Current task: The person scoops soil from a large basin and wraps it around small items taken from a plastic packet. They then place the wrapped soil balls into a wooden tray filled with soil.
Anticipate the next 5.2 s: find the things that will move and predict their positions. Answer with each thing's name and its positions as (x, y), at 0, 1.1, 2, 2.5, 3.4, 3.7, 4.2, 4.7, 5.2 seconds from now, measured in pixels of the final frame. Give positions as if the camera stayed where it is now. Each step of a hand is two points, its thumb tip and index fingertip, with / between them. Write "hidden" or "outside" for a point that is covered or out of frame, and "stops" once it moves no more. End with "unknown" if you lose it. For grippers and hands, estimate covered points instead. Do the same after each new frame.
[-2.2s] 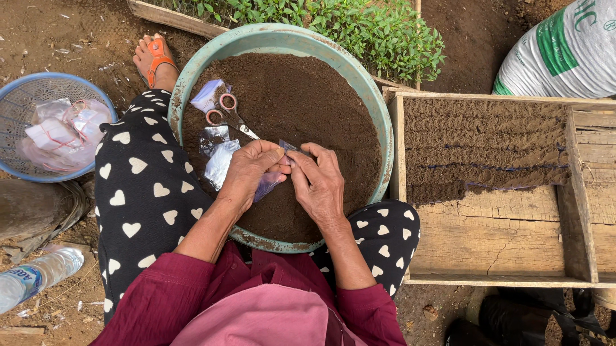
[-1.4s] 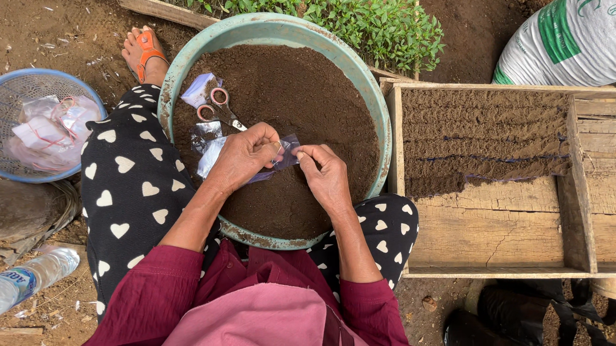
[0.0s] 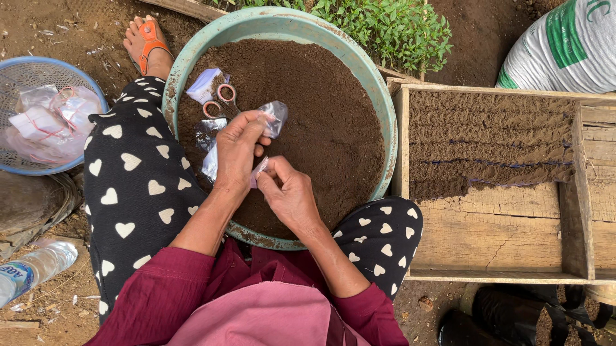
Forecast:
small clear plastic bag: (273, 118) (302, 163) (313, 160) (319, 152) (307, 169) (312, 159) (299, 142) (287, 138) (284, 139)
stack of flat plastic bags: (258, 173) (227, 157) stops
left hand: (263, 122)/(270, 117) (294, 159)/(300, 157) (301, 152)/(305, 154) (309, 150)/(312, 155) (291, 154)/(290, 136) (289, 135)/(292, 124) (284, 134)/(288, 122) (277, 131)/(278, 122) (279, 135)/(279, 127)
right hand: (261, 174)/(260, 173) (320, 143)/(314, 149) (318, 151)/(326, 151) (359, 106)/(352, 109) (312, 143)/(302, 132) (318, 149)/(310, 144) (322, 129)/(313, 113) (307, 138)/(303, 124) (311, 138)/(306, 122)

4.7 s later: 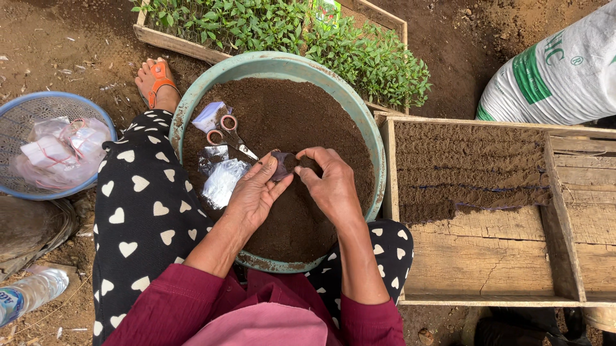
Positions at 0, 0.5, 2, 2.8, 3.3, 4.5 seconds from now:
small clear plastic bag: (283, 165) (280, 167) (423, 211) (451, 208) stops
small clear plastic bag: hidden hidden hidden (235, 165) (266, 164) (280, 178)
left hand: (273, 160)/(275, 153) (275, 165)/(276, 157) (226, 175)/(215, 154) (215, 163)/(216, 162) (247, 160)/(250, 161) (272, 178)/(278, 175)
right hand: (301, 166)/(297, 154) (304, 166)/(299, 152) (418, 211)/(422, 201) (451, 209)/(453, 214) (375, 168)/(367, 161) (338, 162)/(331, 163)

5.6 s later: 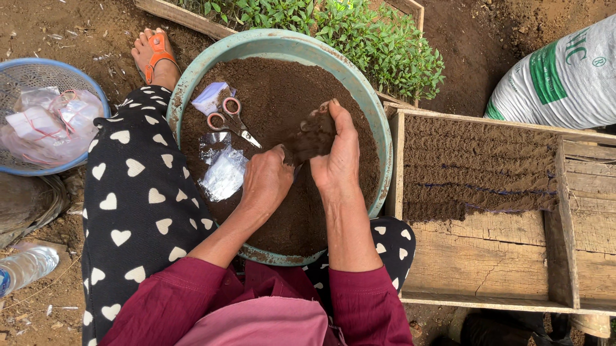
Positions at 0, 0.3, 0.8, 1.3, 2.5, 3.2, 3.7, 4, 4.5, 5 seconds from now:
small clear plastic bag: (293, 165) (295, 170) (304, 168) (286, 148) (320, 165) (506, 211) (482, 207) (466, 210) stops
small clear plastic bag: hidden hidden hidden hidden hidden hidden (233, 140) (257, 143) (269, 154) (292, 162)
left hand: (284, 163)/(285, 163) (284, 164)/(283, 156) (276, 140)/(277, 126) (275, 140)/(278, 129) (285, 167)/(287, 151) (208, 161)/(197, 156) (224, 129)/(217, 134) (256, 145)/(248, 122) (273, 154)/(263, 150) (289, 168)/(283, 166)
right hand: (329, 108)/(324, 106) (309, 122)/(301, 115) (315, 161)/(311, 152) (294, 162)/(296, 142) (304, 157)/(307, 151) (474, 219)/(475, 214) (460, 211)/(460, 211) (452, 198)/(458, 204) (283, 169)/(276, 165) (290, 177)/(295, 182)

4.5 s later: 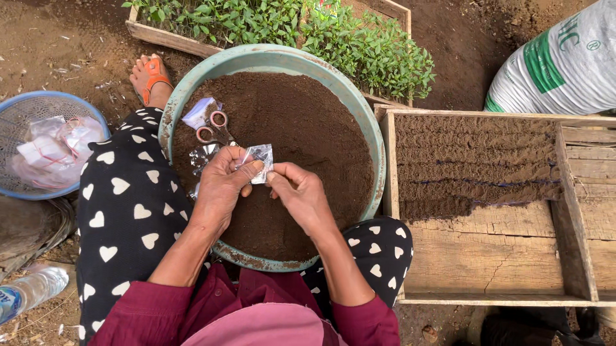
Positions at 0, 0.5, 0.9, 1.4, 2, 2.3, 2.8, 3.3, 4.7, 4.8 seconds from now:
small clear plastic bag: (257, 162) (279, 168) (279, 174) (283, 168) (284, 173) (285, 173) (274, 161) (259, 142) (330, 176) (374, 186)
left hand: (261, 162)/(252, 160) (278, 174)/(273, 173) (269, 172)/(276, 168) (276, 166)/(280, 166) (271, 164)/(271, 161) (272, 169)/(270, 157) (260, 153)/(268, 148) (251, 145)/(248, 130) (240, 163)/(242, 149) (212, 168)/(211, 153)
right hand: (271, 176)/(264, 172) (277, 183)/(282, 187) (321, 166)/(327, 173) (327, 131)/(317, 138) (295, 110)/(289, 113) (285, 143)/(275, 140) (283, 152)/(275, 143) (282, 148)/(275, 136) (327, 166)/(329, 160) (374, 180)/(375, 172)

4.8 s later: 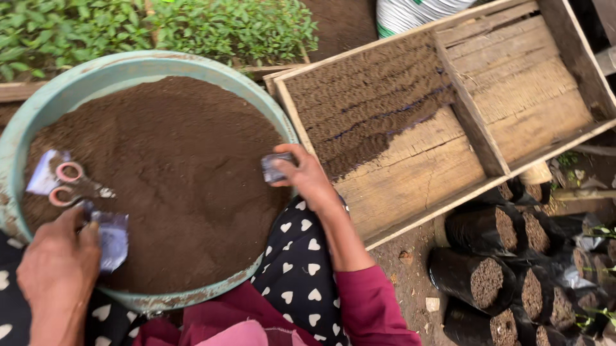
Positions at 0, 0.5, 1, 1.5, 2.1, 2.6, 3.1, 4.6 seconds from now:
small clear plastic bag: (277, 167) (395, 139) (390, 139) stops
small clear plastic bag: hidden hidden hidden (126, 204) (163, 204) (158, 208) (155, 208) (177, 197)
stack of flat plastic bags: (111, 241) (81, 252) (88, 248) (124, 206) (173, 209) (166, 219) (159, 230) (88, 247)
left hand: (92, 228)/(86, 210) (77, 244)/(69, 240) (72, 233)/(70, 231) (111, 212)/(107, 206) (161, 197)/(156, 200) (159, 205)/(150, 208) (152, 204)/(150, 211) (170, 200)/(170, 196)
right hand: (275, 162)/(274, 152) (395, 144)/(397, 136) (390, 138)/(391, 134) (276, 163)/(275, 151) (177, 190)/(167, 180) (180, 195)/(172, 198) (175, 199)/(171, 202) (197, 177)/(216, 173)

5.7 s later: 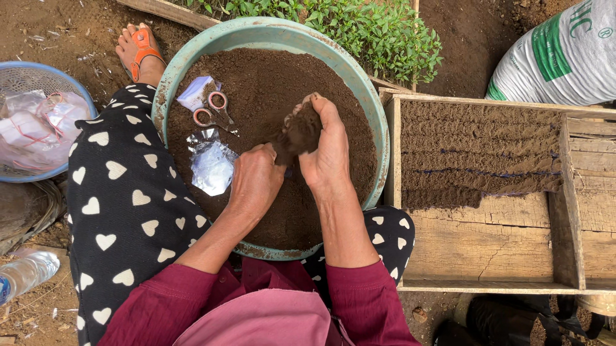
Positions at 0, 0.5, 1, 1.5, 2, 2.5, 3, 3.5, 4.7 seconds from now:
small clear plastic bag: (287, 165) (285, 161) (294, 163) (288, 167) (290, 170) (293, 159) (288, 147) (281, 146) (287, 155)
left hand: (276, 157)/(277, 160) (283, 167)/(285, 159) (285, 164)/(291, 157) (280, 166)/(282, 161) (281, 167)/(281, 150) (280, 150)/(287, 139) (274, 145)/(279, 129) (266, 142)/(274, 131) (281, 156)/(284, 146)
right hand: (313, 99)/(308, 98) (328, 139)/(324, 136) (331, 138)/(323, 138) (320, 117)/(317, 123) (298, 155)/(294, 139) (302, 152)/(304, 142) (317, 139)/(314, 125) (304, 148)/(302, 135) (306, 149)/(296, 136)

